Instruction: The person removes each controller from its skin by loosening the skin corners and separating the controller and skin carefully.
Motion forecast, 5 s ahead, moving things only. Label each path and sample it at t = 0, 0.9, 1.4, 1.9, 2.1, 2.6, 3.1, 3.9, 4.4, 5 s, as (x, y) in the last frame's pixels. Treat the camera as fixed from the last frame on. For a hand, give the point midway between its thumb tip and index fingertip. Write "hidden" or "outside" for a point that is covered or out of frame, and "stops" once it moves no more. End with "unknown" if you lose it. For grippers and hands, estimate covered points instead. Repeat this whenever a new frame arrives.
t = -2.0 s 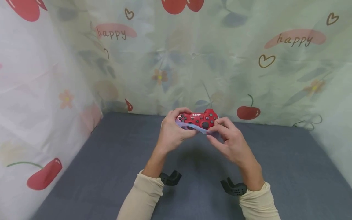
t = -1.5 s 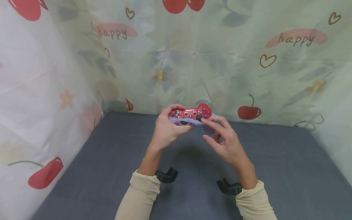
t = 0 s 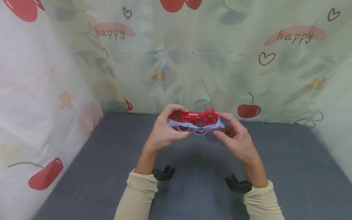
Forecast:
red game controller: (193, 120) (198, 122) (196, 117) (192, 115) (195, 116) (203, 120) (209, 118) (206, 127) (208, 127) (209, 124)
translucent blue silicone controller skin: (194, 128) (199, 130) (197, 125) (195, 122) (196, 123) (203, 128) (209, 126) (207, 133) (208, 131) (210, 130)
left hand: (188, 121) (194, 123) (192, 118) (189, 116) (192, 117) (200, 122) (201, 125) (197, 130) (200, 124) (201, 128)
right hand: (214, 124) (219, 131) (214, 130) (211, 124) (213, 121) (213, 121) (218, 119) (214, 127) (215, 126) (218, 123)

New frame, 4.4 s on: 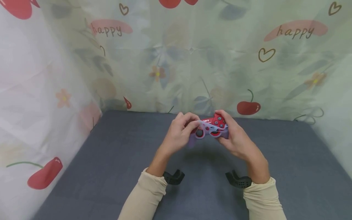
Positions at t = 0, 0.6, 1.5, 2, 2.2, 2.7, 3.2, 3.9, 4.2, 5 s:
red game controller: (207, 125) (208, 122) (213, 115) (216, 113) (216, 113) (218, 112) (216, 114) (216, 114) (208, 110) (204, 108)
translucent blue silicone controller skin: (207, 129) (209, 128) (213, 126) (215, 121) (215, 121) (216, 120) (215, 122) (215, 125) (208, 119) (204, 116)
left hand: (199, 122) (200, 126) (202, 125) (201, 124) (200, 120) (198, 119) (195, 127) (194, 128) (188, 124) (184, 120)
right hand: (214, 124) (217, 121) (223, 115) (225, 113) (225, 113) (227, 113) (225, 114) (226, 114) (223, 118) (223, 123)

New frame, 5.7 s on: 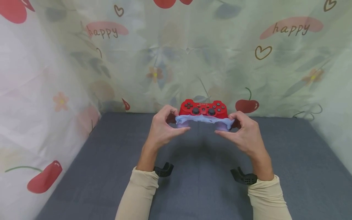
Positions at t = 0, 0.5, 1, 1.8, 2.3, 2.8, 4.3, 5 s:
red game controller: (203, 110) (204, 105) (203, 108) (199, 126) (198, 128) (200, 127) (196, 126) (196, 126)
translucent blue silicone controller skin: (203, 120) (204, 113) (204, 115) (199, 131) (199, 133) (199, 137) (190, 144) (190, 142)
left hand: (183, 122) (185, 115) (184, 120) (184, 133) (183, 134) unknown
right hand: (221, 126) (220, 119) (222, 122) (212, 135) (211, 138) (208, 138) (197, 151) (199, 146)

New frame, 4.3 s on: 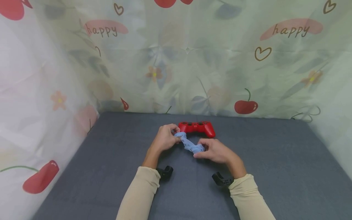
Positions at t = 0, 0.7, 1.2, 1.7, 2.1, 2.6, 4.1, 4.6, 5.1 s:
translucent blue silicone controller skin: (189, 144) (189, 142) (194, 139) (195, 135) (194, 136) (196, 138) (197, 144) (193, 152) (192, 153)
left hand: (180, 135) (179, 135) (182, 136) (181, 128) (184, 128) (188, 129) (186, 133) (182, 139) (181, 145)
right hand: (196, 152) (198, 147) (206, 141) (208, 140) (207, 141) (209, 137) (209, 136) (206, 143) (204, 143)

